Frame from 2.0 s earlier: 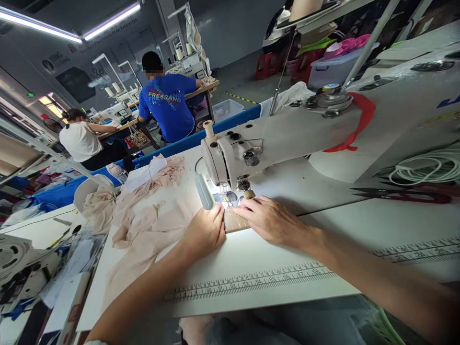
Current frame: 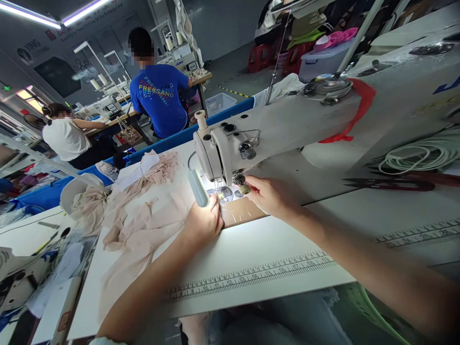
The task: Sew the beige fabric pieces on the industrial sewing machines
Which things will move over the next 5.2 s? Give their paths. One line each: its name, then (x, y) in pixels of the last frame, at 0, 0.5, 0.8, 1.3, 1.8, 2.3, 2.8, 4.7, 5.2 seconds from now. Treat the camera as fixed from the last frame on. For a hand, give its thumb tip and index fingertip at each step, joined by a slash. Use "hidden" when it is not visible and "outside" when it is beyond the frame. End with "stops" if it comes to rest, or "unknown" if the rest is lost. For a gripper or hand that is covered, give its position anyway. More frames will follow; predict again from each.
sheer beige fabric piece: (149, 241) (141, 254) (145, 255) outside outside (205, 315) hidden hidden hidden
sheer beige fabric piece: (130, 218) (130, 218) (130, 218) (130, 218) (130, 218) (130, 218) (139, 232) outside outside
left hand: (219, 212)/(223, 201) (194, 205)/(193, 215) (190, 228)/(189, 236) outside outside (181, 330)/(178, 331) (120, 241)/(121, 232) outside outside
right hand: (241, 185)/(248, 194) (234, 210)/(238, 216) (197, 225)/(206, 219) (204, 277)/(210, 275) outside (229, 298)/(228, 291) (177, 297)/(166, 295) unknown

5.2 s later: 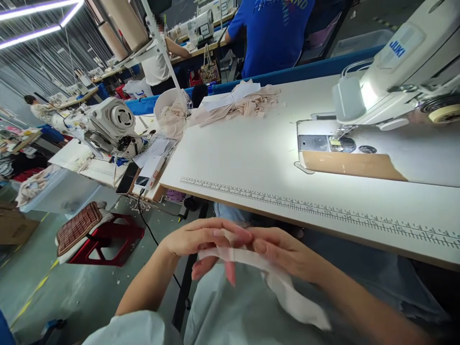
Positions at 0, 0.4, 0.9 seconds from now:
sheer beige fabric piece: (262, 268) (249, 264) (232, 235)
left hand: (225, 234)/(248, 239) (195, 246)/(192, 252) (210, 232)/(213, 232)
right hand: (250, 239)/(235, 252) (277, 263)/(287, 279) (259, 238)/(257, 237)

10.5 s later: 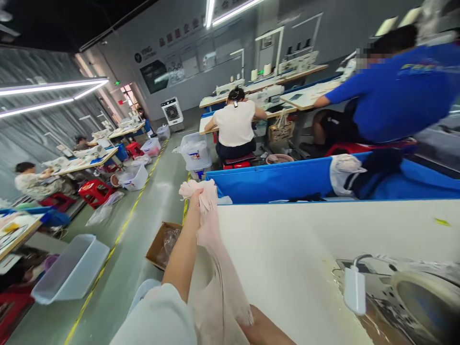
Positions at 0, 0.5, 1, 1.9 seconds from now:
bundle of beige fabric pieces: (214, 254) (221, 270) (216, 286) (210, 290)
right hand: (227, 333)/(221, 322) (231, 332)/(222, 323) outside outside

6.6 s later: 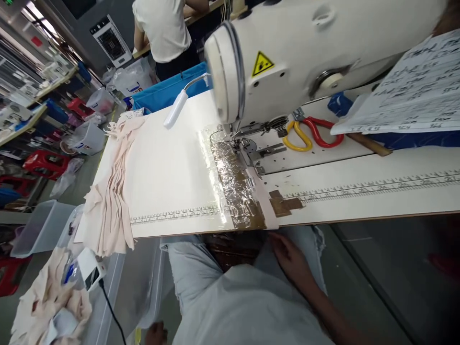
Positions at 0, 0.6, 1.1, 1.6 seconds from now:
pale elastic strip: (270, 218) (245, 225) (225, 230) (238, 226)

